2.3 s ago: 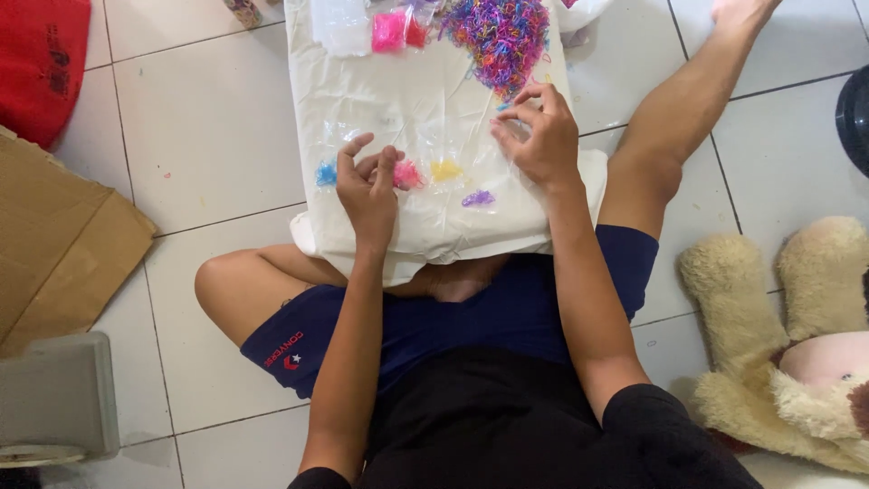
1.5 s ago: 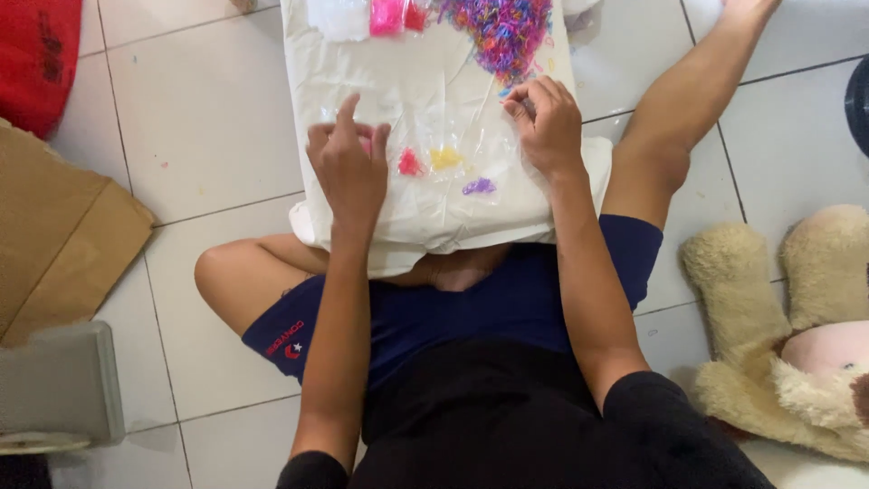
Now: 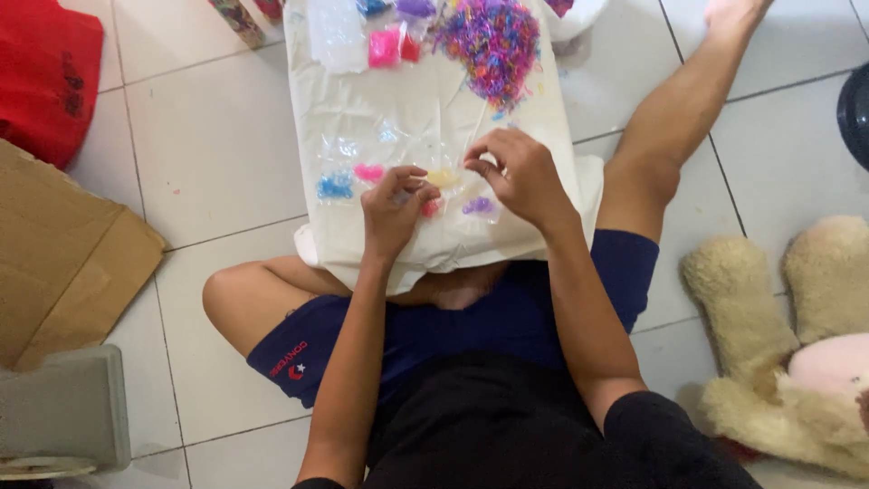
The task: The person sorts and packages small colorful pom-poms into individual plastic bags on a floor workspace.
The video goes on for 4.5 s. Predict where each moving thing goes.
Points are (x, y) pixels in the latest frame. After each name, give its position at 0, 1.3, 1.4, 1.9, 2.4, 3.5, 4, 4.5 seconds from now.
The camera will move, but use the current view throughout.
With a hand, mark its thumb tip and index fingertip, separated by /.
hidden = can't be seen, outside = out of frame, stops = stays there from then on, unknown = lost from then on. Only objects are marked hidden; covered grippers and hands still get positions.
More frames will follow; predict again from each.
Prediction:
small clear bag of red pieces: (430, 202) (437, 199) (439, 196) (446, 208) (410, 179) stops
left hand: (443, 191)/(427, 177) (452, 205)/(439, 180) (428, 184)/(428, 175) (460, 213)/(444, 167) (431, 178)/(419, 159) (430, 184)/(420, 164) stops
right hand: (463, 161)/(471, 159) (460, 178)/(461, 179) (466, 169)/(464, 171) (468, 176)/(465, 177) (517, 135)/(522, 112) (511, 76)/(512, 64) (514, 118)/(519, 99) (513, 98)/(515, 95)

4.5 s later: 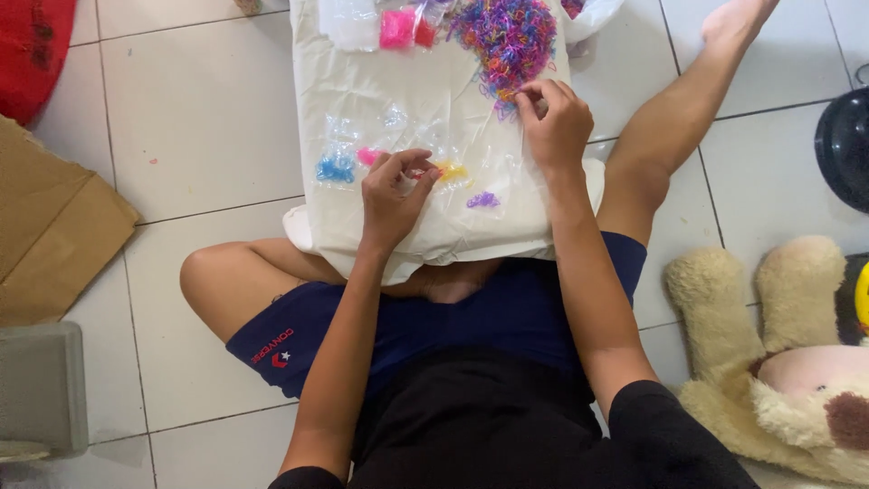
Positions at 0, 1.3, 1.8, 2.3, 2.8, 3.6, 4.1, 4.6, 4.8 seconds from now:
small clear bag of purple pieces: (483, 198) (483, 198) (483, 198) (483, 198) (483, 198) (481, 196) (475, 194) (468, 186) (468, 186)
tiny purple band: hidden hidden (519, 127) (515, 154) (516, 155) (507, 176) hidden hidden hidden
left hand: (435, 175)/(429, 154) (429, 163)/(420, 145) (424, 154)/(393, 123) (489, 208)/(469, 155) (489, 212)/(472, 175) (475, 196)/(468, 191) (472, 197)/(466, 172) (457, 182)/(456, 183) (458, 182)/(456, 183)
right hand: (521, 96)/(524, 94) (522, 125)/(510, 111) (512, 116)/(519, 120) (515, 154)/(520, 156) (519, 153)/(528, 154) (506, 166)/(510, 165) (491, 160)/(495, 168) (518, 164)/(527, 158) (512, 149)/(522, 148)

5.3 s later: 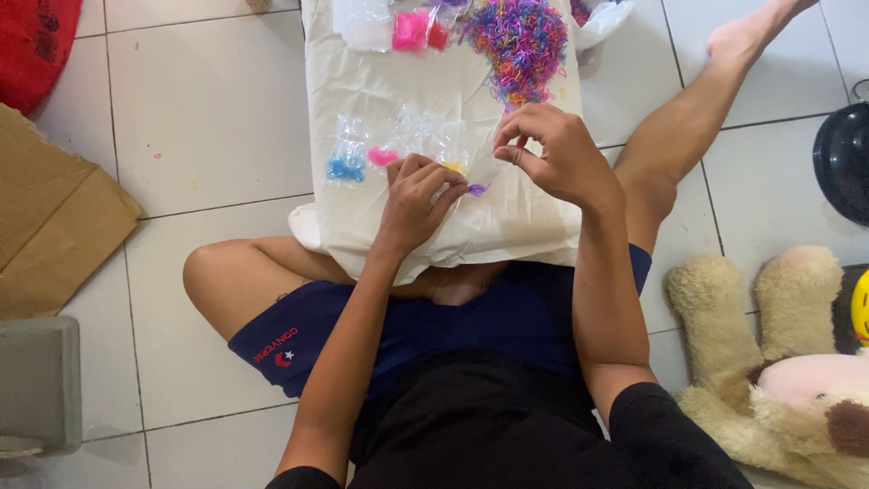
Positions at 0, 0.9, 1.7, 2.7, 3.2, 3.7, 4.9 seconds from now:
small clear bag of purple pieces: (477, 187) (477, 189) (469, 198) stops
left hand: (465, 184)/(464, 183) (463, 183)/(462, 184) (463, 180)/(459, 167) (464, 174)/(461, 159) (458, 173)/(457, 158) (454, 181)/(452, 169) (458, 180)/(458, 166)
right hand: (492, 151)/(502, 151) (483, 141)/(489, 153) (543, 157)/(534, 142) unknown

